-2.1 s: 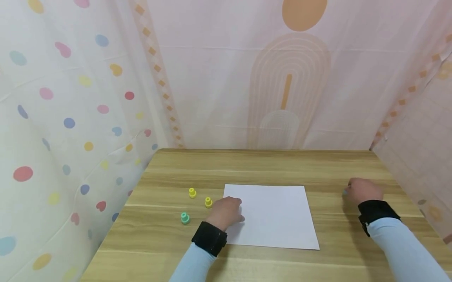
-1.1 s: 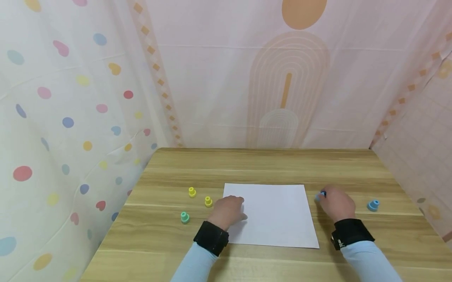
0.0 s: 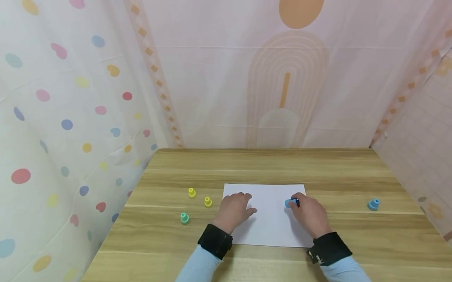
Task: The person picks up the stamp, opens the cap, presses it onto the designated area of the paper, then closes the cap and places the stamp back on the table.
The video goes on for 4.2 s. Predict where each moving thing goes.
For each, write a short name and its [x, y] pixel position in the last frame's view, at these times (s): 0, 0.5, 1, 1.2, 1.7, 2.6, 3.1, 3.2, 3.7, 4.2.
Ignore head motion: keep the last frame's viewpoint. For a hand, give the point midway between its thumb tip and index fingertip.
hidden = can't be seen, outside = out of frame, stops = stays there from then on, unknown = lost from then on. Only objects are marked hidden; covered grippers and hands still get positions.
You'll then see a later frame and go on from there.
blue stamp: [292, 203] [279, 205] [270, 206] [268, 207] [267, 207] [268, 207] [283, 197] [285, 194] [300, 185] [302, 183]
blue stamp cap: [287, 204] [273, 205] [265, 208] [263, 208] [262, 208] [260, 209] [256, 209] stops
left hand: [243, 204] [248, 205] [252, 208] [253, 209] [253, 211] [252, 213] [248, 214] stops
right hand: [280, 202] [266, 204] [258, 205] [256, 205] [255, 206] [258, 204] [272, 195] [274, 193] [289, 184] [290, 183]

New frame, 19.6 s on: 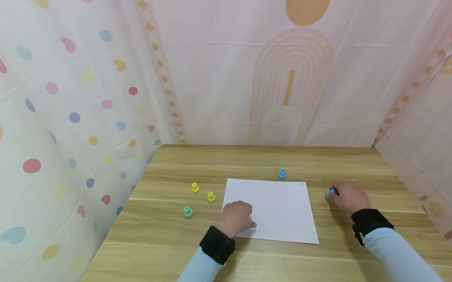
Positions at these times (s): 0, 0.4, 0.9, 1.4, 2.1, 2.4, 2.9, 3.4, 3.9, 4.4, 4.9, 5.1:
blue stamp: [331, 193] [314, 196] [294, 200] [278, 206] [265, 207] stops
blue stamp cap: [328, 195] [310, 197] [289, 202] [273, 208] [260, 209] stops
left hand: [241, 220] [241, 221] [243, 220] [246, 215] [249, 212] [248, 212] [248, 213] [248, 216] [249, 214] stops
right hand: [317, 193] [302, 197] [281, 200] [264, 207] [252, 206] [251, 206] [250, 206] [251, 209] [251, 207] stops

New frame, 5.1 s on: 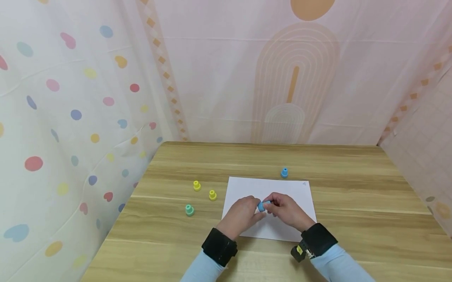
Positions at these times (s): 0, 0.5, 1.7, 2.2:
blue stamp: [266, 204] [266, 206] [287, 190] [299, 181]
right hand: [253, 204] [254, 205] [274, 190] [286, 179]

